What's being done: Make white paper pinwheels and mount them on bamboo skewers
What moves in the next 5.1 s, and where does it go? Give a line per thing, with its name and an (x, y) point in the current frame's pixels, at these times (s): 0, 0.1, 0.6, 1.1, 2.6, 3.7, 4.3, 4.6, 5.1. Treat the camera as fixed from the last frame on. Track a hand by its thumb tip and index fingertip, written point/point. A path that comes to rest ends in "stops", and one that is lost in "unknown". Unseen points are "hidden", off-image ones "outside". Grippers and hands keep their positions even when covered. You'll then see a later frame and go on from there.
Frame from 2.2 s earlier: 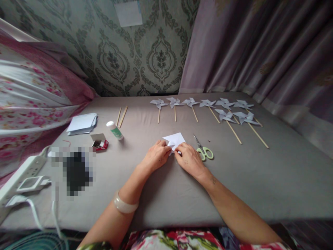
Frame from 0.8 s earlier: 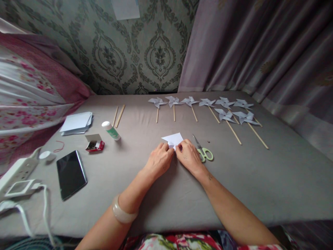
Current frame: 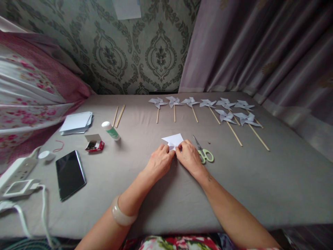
left hand: (171, 156)/(173, 156) (171, 156)/(173, 156) (171, 156)/(172, 157) (171, 156)/(172, 156) (159, 142)/(160, 145) (160, 142)/(161, 145) (171, 151)/(166, 155) (167, 151)/(165, 154) (162, 141)/(161, 142)
right hand: (178, 147)/(178, 149) (178, 147)/(178, 149) (179, 148)/(175, 147) (179, 148)/(175, 147) (182, 149)/(176, 151) (181, 145)/(175, 145) (188, 142)/(185, 141) (189, 142)/(185, 142) (187, 144)/(184, 144)

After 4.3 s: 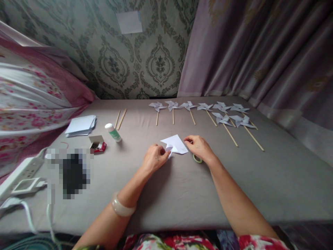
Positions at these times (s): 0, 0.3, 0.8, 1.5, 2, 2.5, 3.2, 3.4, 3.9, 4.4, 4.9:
green and white glue stick: (113, 133) (113, 133) (113, 133) (113, 133) (113, 133) (112, 131) (114, 129) (136, 128) (166, 138) (185, 129) (186, 136)
left hand: (169, 151)/(165, 155) (166, 152)/(164, 155) (161, 142)/(160, 143) (169, 135)/(168, 136) (138, 126)/(137, 128) (123, 133)/(106, 129) (124, 131)/(119, 134) (141, 131)/(136, 133) (172, 145)/(169, 143) (162, 140)/(165, 141) (170, 151)/(173, 146)
right hand: (186, 142)/(183, 142) (186, 143)/(183, 143) (185, 144)/(182, 145) (188, 143)/(185, 143) (190, 137)/(188, 140) (196, 130)/(195, 137) (196, 129)/(195, 137) (192, 129)/(193, 137) (170, 152)/(166, 140) (186, 136)/(184, 131) (187, 137)/(186, 134)

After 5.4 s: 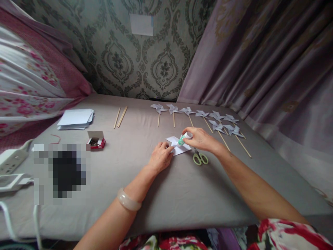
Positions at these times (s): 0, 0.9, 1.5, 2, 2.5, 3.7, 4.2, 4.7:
green and white glue stick: (184, 139) (181, 138) (182, 137) (186, 139) (194, 131) (141, 128) (118, 130) (115, 130)
left hand: (172, 153)/(175, 149) (172, 154)/(175, 152) (172, 154)/(175, 152) (172, 153)/(175, 150) (177, 149)/(177, 144) (148, 134)/(145, 131) (124, 134)/(121, 132) (121, 134)/(117, 133)
right hand: (185, 139)/(182, 135) (180, 139)/(179, 134) (176, 135)/(184, 134) (190, 129)/(192, 136) (199, 132)/(195, 138) (180, 144)/(178, 146) (185, 142)/(182, 144) (176, 157)/(175, 153)

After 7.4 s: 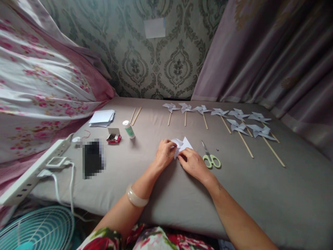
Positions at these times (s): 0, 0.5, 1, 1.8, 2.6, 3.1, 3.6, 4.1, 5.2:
left hand: (174, 148)/(178, 148) (176, 149)/(179, 150) (177, 149)/(179, 151) (178, 149)/(180, 152) (177, 150)/(181, 152) (177, 150)/(180, 152) (167, 140)/(171, 139) (168, 141)/(171, 140) (175, 149)/(172, 151)
right hand: (180, 156)/(179, 159) (183, 151)/(182, 153) (183, 148)/(182, 149) (183, 147)/(183, 148) (182, 147)/(181, 147) (182, 148)/(180, 147) (185, 149)/(180, 148) (185, 148)/(180, 149) (194, 145)/(189, 143)

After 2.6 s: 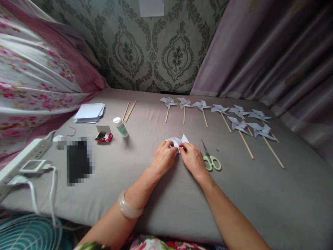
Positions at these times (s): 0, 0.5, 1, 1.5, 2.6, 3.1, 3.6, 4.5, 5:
partly folded white paper pinwheel: (178, 143) (178, 143) (176, 147) (176, 147) (181, 148) stops
left hand: (175, 151)/(179, 152) (175, 151)/(178, 153) (164, 140)/(168, 139) (165, 142)/(169, 140) (173, 150)/(169, 152) (166, 145)/(166, 145) (171, 138)/(173, 139) (164, 140)/(166, 140) (170, 144)/(171, 145)
right hand: (181, 148)/(179, 147) (181, 148)/(178, 147) (184, 149)/(178, 148) (183, 149)/(178, 149) (194, 145)/(187, 143) (196, 146)/(190, 144) (191, 152)/(185, 149) (184, 163)/(183, 158) (181, 161)/(181, 158)

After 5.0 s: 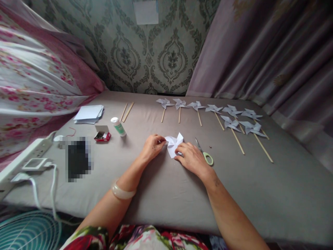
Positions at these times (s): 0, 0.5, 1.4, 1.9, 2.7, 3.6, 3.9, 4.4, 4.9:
green and white glue stick: (119, 127) (119, 127) (151, 134) (170, 137) (182, 136) (177, 139) (175, 138) (178, 136) (183, 136)
right hand: (175, 158)/(175, 155) (175, 156)/(175, 155) (173, 150)/(171, 152) (171, 151)/(173, 143) (183, 137)/(184, 134) (176, 139)/(175, 135) (172, 139)/(174, 135) (173, 134)/(182, 134) (187, 126)/(194, 133)

